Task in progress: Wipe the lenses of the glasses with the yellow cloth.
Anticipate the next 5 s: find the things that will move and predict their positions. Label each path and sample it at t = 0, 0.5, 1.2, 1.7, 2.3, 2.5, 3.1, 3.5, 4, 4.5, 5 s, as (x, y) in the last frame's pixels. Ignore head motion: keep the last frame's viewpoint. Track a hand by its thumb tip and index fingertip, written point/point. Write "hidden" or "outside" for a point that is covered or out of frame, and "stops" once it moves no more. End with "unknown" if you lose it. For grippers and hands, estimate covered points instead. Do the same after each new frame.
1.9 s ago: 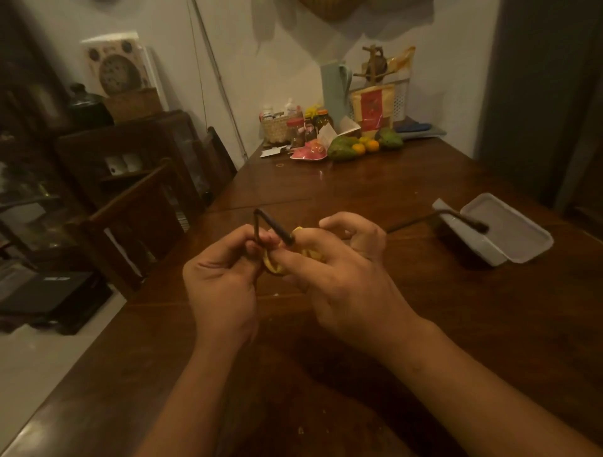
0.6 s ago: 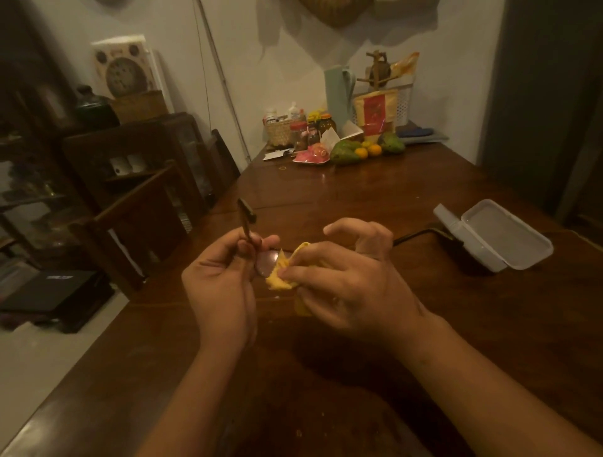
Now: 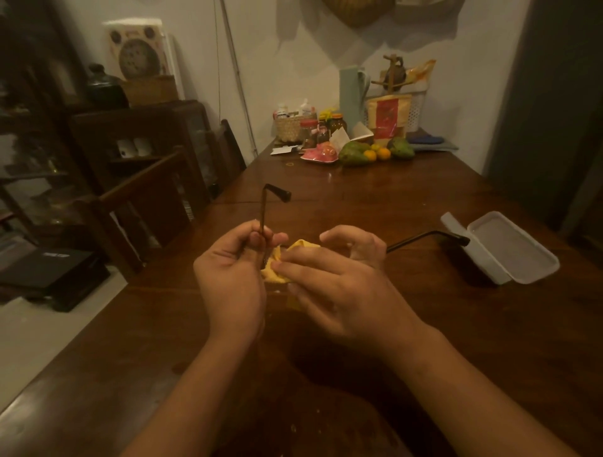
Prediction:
dark-framed eyeglasses: (307, 260) (307, 256) (309, 256) (315, 260) (323, 257) (326, 249) (329, 253) (332, 257) (323, 254) (326, 257) (333, 254)
yellow cleaning cloth: (279, 268) (288, 266) (287, 261) (289, 267) (303, 274) (312, 268) (315, 268) (310, 274) (304, 261) (296, 270) (313, 271)
left hand: (258, 235)/(269, 228) (253, 238)/(263, 227) (262, 234)/(270, 228) (263, 228)/(279, 232) (270, 233)/(283, 234) (282, 236)/(291, 234) (279, 232)/(290, 233) (278, 233)/(292, 229) (272, 233)/(284, 231) (271, 233)/(285, 231) (281, 234)/(296, 231)
right hand: (295, 286)/(277, 261) (310, 280)/(286, 259) (304, 280)/(279, 253) (303, 279)/(288, 261) (290, 282)/(293, 260) (307, 261)/(309, 260) (310, 269)/(310, 256) (297, 276)/(307, 262) (297, 277)/(310, 268) (305, 272)/(293, 261) (304, 268)/(309, 263)

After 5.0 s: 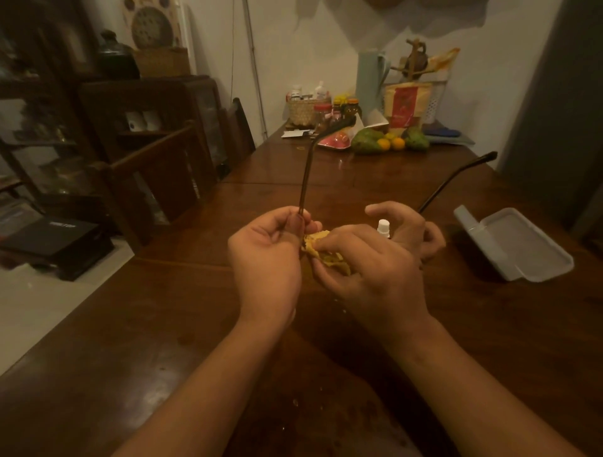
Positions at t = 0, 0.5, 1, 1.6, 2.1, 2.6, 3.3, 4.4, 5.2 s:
dark-framed eyeglasses: (348, 236) (345, 237) (350, 241) (347, 237) (345, 233) (329, 218) (338, 234) (309, 219) (300, 217)
yellow cleaning cloth: (325, 252) (327, 247) (333, 250) (336, 243) (329, 241) (346, 249) (328, 250) (325, 246) (347, 274)
left hand: (295, 213)/(311, 210) (296, 212)/(311, 208) (303, 214)/(317, 209) (302, 214)/(314, 212) (284, 209)/(298, 203) (266, 204)/(274, 195) (279, 219)/(288, 205) (252, 208)/(252, 188) (235, 197)/(245, 191)
right hand: (317, 248)/(322, 244) (321, 250)/(326, 245) (326, 247)/(335, 249) (334, 251)/(340, 241) (335, 250)/(338, 246) (358, 217)/(364, 205) (329, 249)/(325, 234) (348, 216)/(344, 191) (333, 252)/(326, 221)

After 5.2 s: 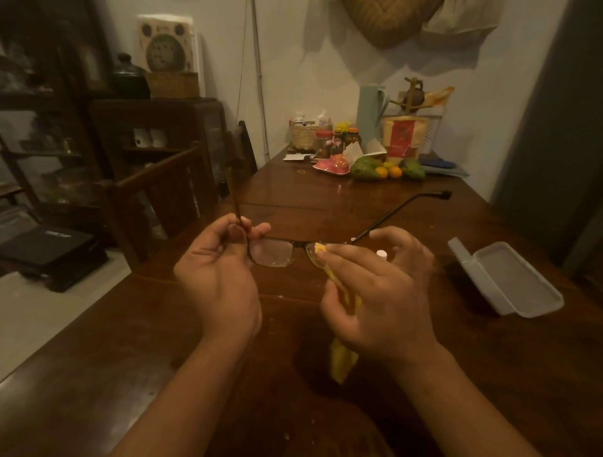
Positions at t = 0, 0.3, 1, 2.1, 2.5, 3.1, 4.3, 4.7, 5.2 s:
yellow cleaning cloth: (343, 303) (331, 311) (341, 306) (329, 301) (316, 303) (321, 304) (327, 301) (333, 305) (335, 303)
left hand: (238, 223)/(248, 218) (227, 222)/(241, 217) (231, 226)/(243, 219) (226, 223)/(239, 220) (242, 230)/(253, 223) (241, 231)/(248, 224) (246, 235)/(255, 225) (234, 229)/(244, 221) (240, 236)/(249, 221)
right hand: (330, 281)/(325, 250) (338, 276)/(330, 254) (342, 268)/(335, 251) (335, 277)/(328, 247) (329, 274)/(326, 260) (328, 273)/(326, 261) (332, 272)/(323, 249) (340, 276)/(329, 258) (338, 282)/(325, 254)

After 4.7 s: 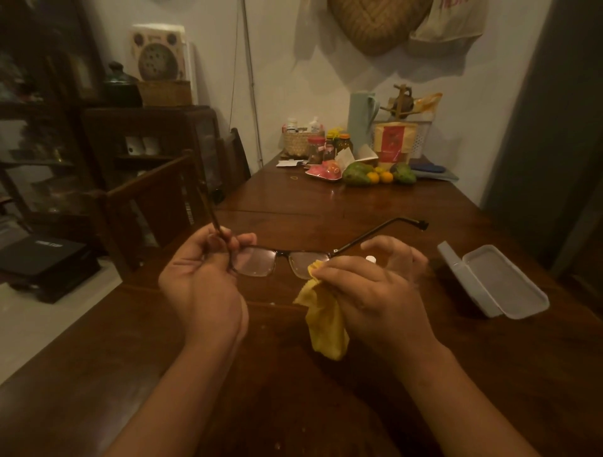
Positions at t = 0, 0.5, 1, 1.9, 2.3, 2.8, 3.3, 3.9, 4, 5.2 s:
yellow cleaning cloth: (323, 311) (324, 309) (328, 299) (321, 308) (322, 316) (333, 319) (330, 315) (334, 316) (331, 314) (328, 319)
left hand: (223, 238)/(233, 230) (229, 245)/(237, 230) (222, 236)/(230, 226) (224, 234)/(229, 233) (227, 234)/(229, 232) (237, 237)/(239, 234) (234, 242)/(240, 231) (235, 240)/(244, 234) (238, 240)/(249, 233) (237, 242)/(239, 233)
right hand: (329, 283)/(318, 265) (327, 288)/(314, 261) (335, 271)/(331, 251) (333, 265)/(305, 265) (330, 278)/(313, 272) (333, 272)/(319, 270) (334, 266)/(327, 245) (336, 273)/(335, 245) (337, 272)/(337, 242) (338, 264)/(336, 240)

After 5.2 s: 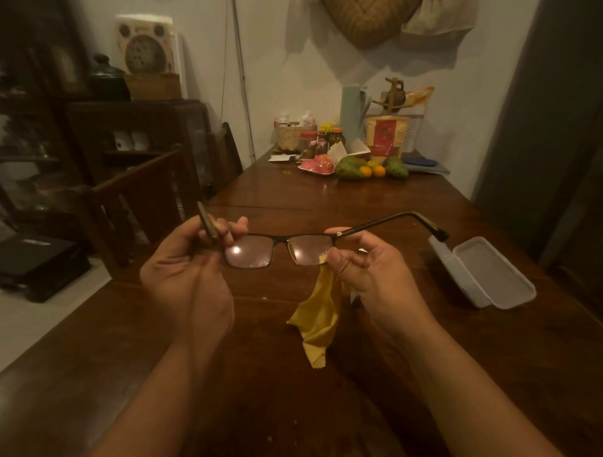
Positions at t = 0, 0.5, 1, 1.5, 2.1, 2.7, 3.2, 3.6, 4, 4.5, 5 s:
dark-framed eyeglasses: (281, 240) (281, 241) (279, 242) (274, 245) (237, 249) (243, 256) (262, 259) (257, 256) (262, 256) (266, 257) (265, 262)
yellow cleaning cloth: (319, 312) (316, 307) (316, 306) (315, 311) (312, 339) (294, 277) (300, 269) (291, 274) (299, 268) (303, 267) (294, 271)
left hand: (226, 236)/(227, 226) (222, 234)/(234, 225) (221, 228)/(225, 219) (215, 235)/(222, 224) (184, 230)/(190, 213) (189, 239)/(193, 221) (214, 252)/(212, 231) (206, 248)/(203, 228) (208, 241)/(217, 234) (212, 243)/(220, 233) (213, 249)/(218, 234)
right hand: (329, 257)/(326, 233) (324, 257)/(324, 228) (333, 269)/(337, 221) (320, 269)/(326, 233) (298, 354)/(286, 301) (293, 285)/(284, 262) (308, 278)/(296, 255) (305, 284)/(286, 266) (316, 282)/(292, 257) (319, 273)/(300, 251) (304, 288)/(281, 261)

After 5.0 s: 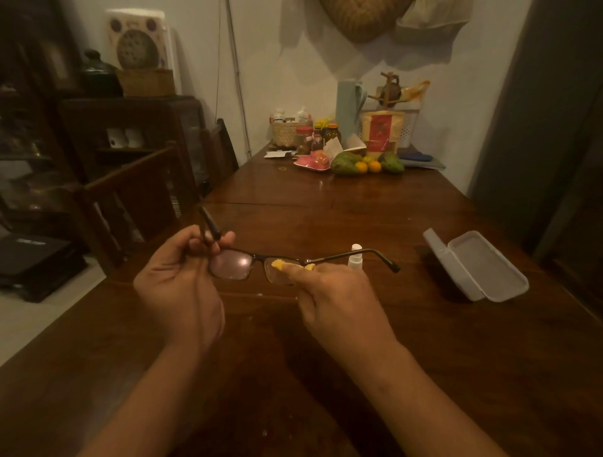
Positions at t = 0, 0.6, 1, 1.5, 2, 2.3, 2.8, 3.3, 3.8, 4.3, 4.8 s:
dark-framed eyeglasses: (258, 258) (261, 258) (271, 259) (283, 269) (283, 273) (285, 273) (275, 262) (271, 252) (293, 256) (289, 250) (296, 252)
yellow cleaning cloth: (288, 267) (291, 267) (283, 264) (256, 278) (255, 282) (264, 280) (262, 285) (263, 298) (277, 284) (285, 294) (281, 286)
left hand: (206, 245)/(211, 231) (206, 244)/(211, 232) (222, 246)/(232, 232) (235, 249)/(241, 240) (236, 253)/(246, 245) (240, 255)/(248, 245) (220, 248)/(226, 232) (213, 247)/(218, 230) (243, 249)/(245, 237) (230, 254)/(230, 233) (238, 254)/(240, 234)
right hand: (298, 283)/(275, 257) (309, 281)/(281, 260) (282, 277)/(280, 246) (279, 294)/(262, 276) (278, 297)/(262, 279) (288, 294)/(277, 276) (289, 287)/(277, 277) (264, 292)/(258, 278) (280, 274)/(265, 257) (280, 269)/(265, 265) (285, 273)/(269, 256)

